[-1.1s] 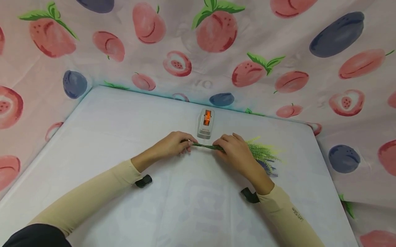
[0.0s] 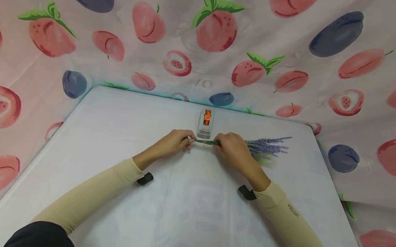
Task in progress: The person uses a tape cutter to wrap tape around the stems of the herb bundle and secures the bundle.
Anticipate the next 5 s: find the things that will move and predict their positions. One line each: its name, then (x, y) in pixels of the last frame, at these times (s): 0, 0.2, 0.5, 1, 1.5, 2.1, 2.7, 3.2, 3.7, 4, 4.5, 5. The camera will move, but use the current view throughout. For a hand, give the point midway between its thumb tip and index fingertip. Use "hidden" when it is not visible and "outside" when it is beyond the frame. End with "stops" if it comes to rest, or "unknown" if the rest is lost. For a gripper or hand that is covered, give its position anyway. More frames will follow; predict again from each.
purple and green herb bundle: (238, 146) (237, 143) (235, 145) (236, 145) (235, 144) (237, 143) (237, 142) (237, 140) stops
left hand: (196, 142) (195, 141) (196, 138) (196, 138) (195, 138) (196, 136) (196, 137) (195, 134) (195, 133) stops
right hand: (216, 145) (216, 145) (216, 142) (218, 139) (218, 142) (218, 139) (218, 138) stops

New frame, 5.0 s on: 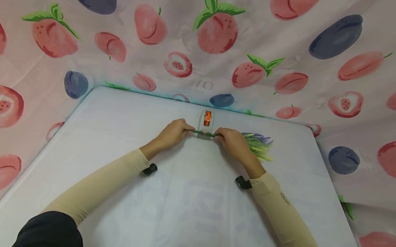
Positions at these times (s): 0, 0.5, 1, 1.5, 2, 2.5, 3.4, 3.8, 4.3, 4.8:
purple and green herb bundle: (235, 141) (235, 140) (235, 140) (235, 140) (235, 139) (234, 141) (232, 145) (230, 146) (227, 148) (223, 150)
left hand: (194, 131) (194, 131) (194, 131) (194, 132) (193, 132) (192, 135) (197, 139) (194, 139) (186, 142) (181, 143)
right hand: (216, 137) (216, 137) (216, 136) (216, 136) (215, 137) (214, 139) (209, 143) (211, 146) (212, 149) (209, 150)

